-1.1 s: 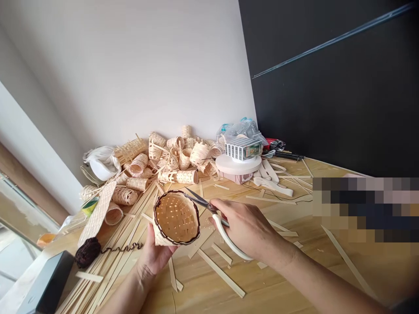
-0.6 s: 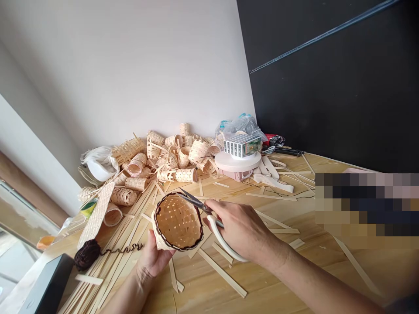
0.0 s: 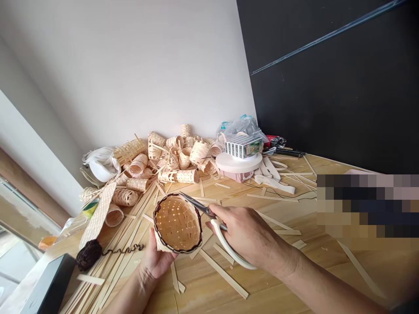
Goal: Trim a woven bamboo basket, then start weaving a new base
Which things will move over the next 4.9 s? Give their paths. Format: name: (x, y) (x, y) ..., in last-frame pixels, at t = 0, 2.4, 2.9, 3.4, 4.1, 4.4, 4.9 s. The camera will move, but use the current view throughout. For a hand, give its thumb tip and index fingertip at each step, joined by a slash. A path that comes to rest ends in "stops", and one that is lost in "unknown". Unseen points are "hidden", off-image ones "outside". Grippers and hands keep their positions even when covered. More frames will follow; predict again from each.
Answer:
small woven bamboo basket with dark rim: (177, 224) hidden hidden (182, 247) (182, 243) (182, 246) (184, 248)
white-handled scissors: (215, 222) (228, 228) (232, 231) (231, 232) (231, 227) (233, 229) (232, 235)
right hand: (213, 220)/(211, 222) (219, 227)/(218, 221) (224, 232)/(222, 226) (224, 237)/(224, 230) (225, 232)/(225, 226) (226, 233)/(224, 225) (225, 236)/(223, 228)

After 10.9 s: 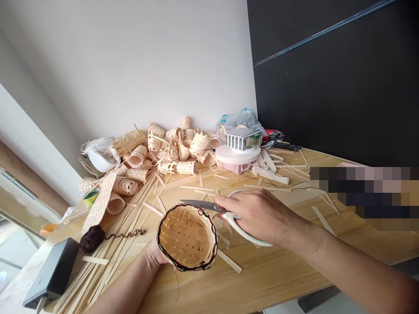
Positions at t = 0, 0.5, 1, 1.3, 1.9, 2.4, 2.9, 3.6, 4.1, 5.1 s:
small woven bamboo basket with dark rim: hidden (168, 196) (170, 198) (179, 198) (194, 197) (169, 181) (163, 182) (173, 182) stops
white-handled scissors: (228, 215) (265, 201) (281, 199) (292, 205) (292, 205) (292, 205) (292, 205) (292, 205) (292, 205) (280, 206)
bunch of short bamboo offcuts: hidden (213, 229) (213, 229) (213, 229) (213, 229) (213, 229) (213, 229) (213, 229) (218, 230) (246, 224)
right hand: (223, 209)/(220, 209) (269, 205)/(258, 198) (272, 205)/(262, 195) (191, 232)/(200, 178) (201, 200)/(198, 175) (209, 200)/(207, 188) (192, 198)/(192, 191) (208, 190)/(208, 183) (226, 231)/(223, 205) (285, 214)/(281, 205)

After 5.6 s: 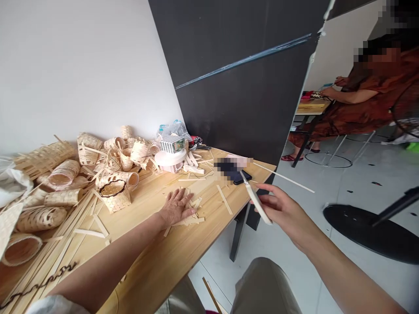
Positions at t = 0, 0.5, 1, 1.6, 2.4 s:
white-handled scissors: (254, 196) (299, 238) (315, 245) (307, 241) (316, 251)
bunch of short bamboo offcuts: (186, 214) (207, 223) (239, 290) (226, 285) (226, 285)
left hand: (197, 212)/(191, 194) (232, 222)/(229, 202) (267, 273)/(267, 271) (193, 188)/(189, 179) (200, 205)/(195, 190)
right hand: (255, 201)/(252, 187) (302, 243)/(293, 225) (318, 253)/(313, 234) (313, 249)/(304, 232) (320, 256)/(311, 240)

